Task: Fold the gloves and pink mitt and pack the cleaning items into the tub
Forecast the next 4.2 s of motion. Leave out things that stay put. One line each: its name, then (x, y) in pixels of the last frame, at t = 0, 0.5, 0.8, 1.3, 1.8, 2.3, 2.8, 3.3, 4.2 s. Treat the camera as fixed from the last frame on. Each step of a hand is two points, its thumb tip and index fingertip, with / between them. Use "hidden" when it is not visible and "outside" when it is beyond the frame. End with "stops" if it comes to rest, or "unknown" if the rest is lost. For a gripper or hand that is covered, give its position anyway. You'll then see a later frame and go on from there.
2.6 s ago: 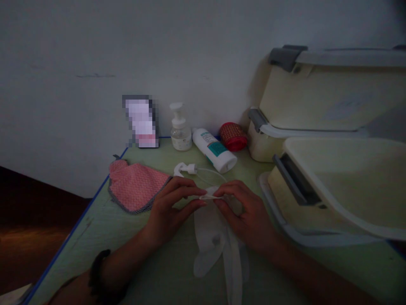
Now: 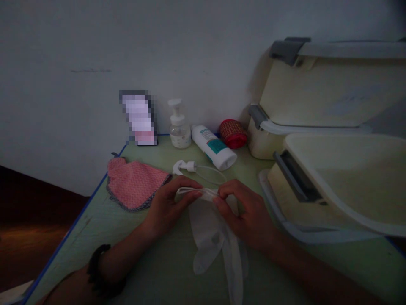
pair of white rubber gloves: (213, 232) (213, 233) (213, 232) (211, 227) (205, 233) (216, 223) (218, 230) (212, 218) (215, 229)
left hand: (199, 193)/(200, 189) (198, 192)/(198, 191) (196, 188)/(197, 189) (189, 178)/(184, 177) (183, 170)/(180, 170) (193, 189)/(178, 154) (210, 226)/(215, 209) (196, 195)/(203, 183) (190, 189)/(190, 159)
right hand: (218, 201)/(220, 204) (219, 200)/(220, 203) (218, 199)/(220, 201) (208, 210)/(210, 193) (210, 236)/(200, 223) (222, 196)/(218, 173) (218, 223)/(220, 217) (218, 229)/(212, 207) (223, 204)/(212, 207)

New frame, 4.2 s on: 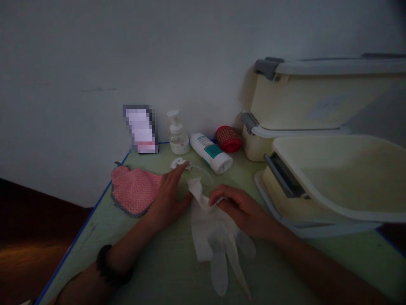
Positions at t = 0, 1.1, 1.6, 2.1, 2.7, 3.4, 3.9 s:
pair of white rubber gloves: (214, 229) (210, 196) (204, 193) (207, 199) (204, 198) (202, 195) (203, 200)
left hand: (190, 192)/(189, 164) (174, 175)/(170, 172) (168, 177)/(165, 175) (167, 180)/(169, 175) (165, 182)/(170, 174) (167, 179)/(173, 173) (158, 179)/(160, 173)
right hand: (220, 204)/(211, 208) (223, 220)/(214, 201) (223, 187)/(219, 179) unknown

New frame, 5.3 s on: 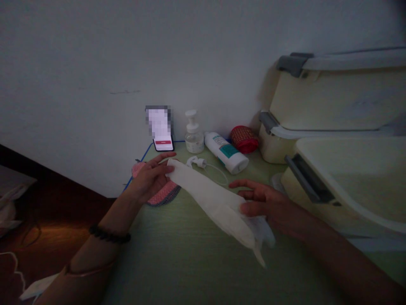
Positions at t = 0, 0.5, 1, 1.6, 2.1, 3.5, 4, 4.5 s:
pair of white rubber gloves: (217, 202) (205, 206) (206, 206) (212, 204) (213, 204) (212, 202) (213, 201) (213, 208)
left hand: (175, 170)/(176, 156) (174, 170)/(174, 162) (184, 182)/(188, 175) (216, 230)/(220, 234) (211, 229)/(214, 224) (220, 229)/(220, 236) (221, 235)/(224, 241) (225, 242)/(235, 234)
right hand: (239, 209)/(230, 191) (245, 234)/(253, 239) (239, 234)/(237, 228) (252, 239)/(246, 233) (251, 235)/(251, 238) (251, 239)/(251, 243) (250, 231)/(250, 232) (248, 224)/(251, 224)

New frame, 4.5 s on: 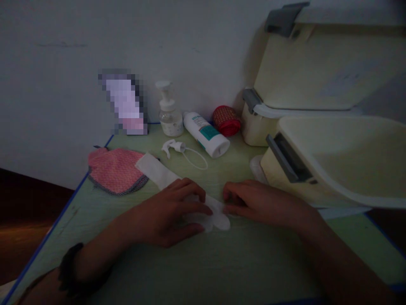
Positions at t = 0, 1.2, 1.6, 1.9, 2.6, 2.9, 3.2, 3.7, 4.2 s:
left hand: (200, 229)/(212, 220) (182, 220)/(188, 218) (185, 215)/(188, 220) (183, 203)/(183, 205) (181, 215)/(189, 215) (184, 211)/(189, 215) (189, 213)/(189, 211) (184, 220)/(198, 225) (181, 220)/(199, 224)
right hand: (226, 208)/(229, 207) (214, 232)/(207, 226) (209, 230)/(208, 233) (206, 230)/(207, 231) (212, 238)/(208, 240) (213, 239)/(208, 242) (211, 226)/(206, 228) (216, 229)/(209, 221) (220, 231)/(216, 224)

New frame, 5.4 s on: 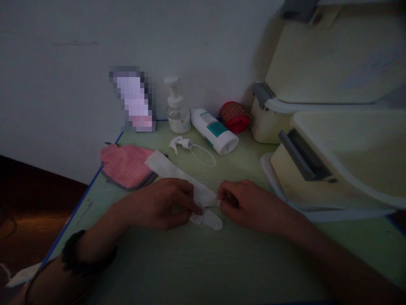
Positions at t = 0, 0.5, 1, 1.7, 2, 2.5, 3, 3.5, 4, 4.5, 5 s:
pair of white rubber gloves: (195, 191) (194, 190) (194, 189) (195, 189) (195, 189) (194, 197) (194, 198) (193, 202) (192, 203) (188, 202) (188, 193)
left hand: (188, 215)/(205, 218) (189, 212)/(206, 214) (189, 215)/(198, 216) (195, 213)/(203, 217) (198, 217)/(207, 220) (168, 161)/(167, 155) (163, 160)/(160, 158) (170, 153)/(163, 140) (179, 160)/(166, 138) (171, 157)/(164, 139) (177, 171)/(177, 166)
right hand: (224, 205)/(224, 208) (225, 205)/(224, 207) (225, 209)/(223, 208) (227, 210)/(224, 210) (227, 210)/(225, 210) (222, 209)/(224, 214) (218, 207)/(216, 203) (212, 203)/(213, 198) (190, 169)/(180, 146) (172, 147)/(167, 144) (161, 133)/(156, 132)

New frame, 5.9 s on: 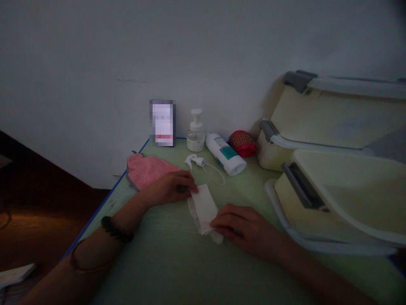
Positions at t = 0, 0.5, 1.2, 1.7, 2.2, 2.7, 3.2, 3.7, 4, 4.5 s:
pair of white rubber gloves: (204, 210) (209, 212) (210, 218) (210, 217) (210, 216) (214, 214) (219, 212) (222, 229) (221, 220) (221, 213)
left hand: (192, 194)/(198, 195) (189, 195)/(201, 199) (200, 194)/(202, 194) (202, 191)/(208, 189) (202, 190)/(199, 187) (203, 187)/(200, 189) (216, 192)/(210, 177) (216, 198)/(214, 186) (214, 192)/(212, 180) (226, 251)/(231, 246)
right hand: (219, 232)/(212, 228) (229, 239)/(221, 236) (229, 256)/(225, 249) (234, 246)/(227, 246) (236, 244)/(227, 242) (231, 217)/(224, 210) (220, 222)/(213, 213) (236, 212)/(232, 215) (233, 223)/(235, 230) (251, 254)/(247, 242)

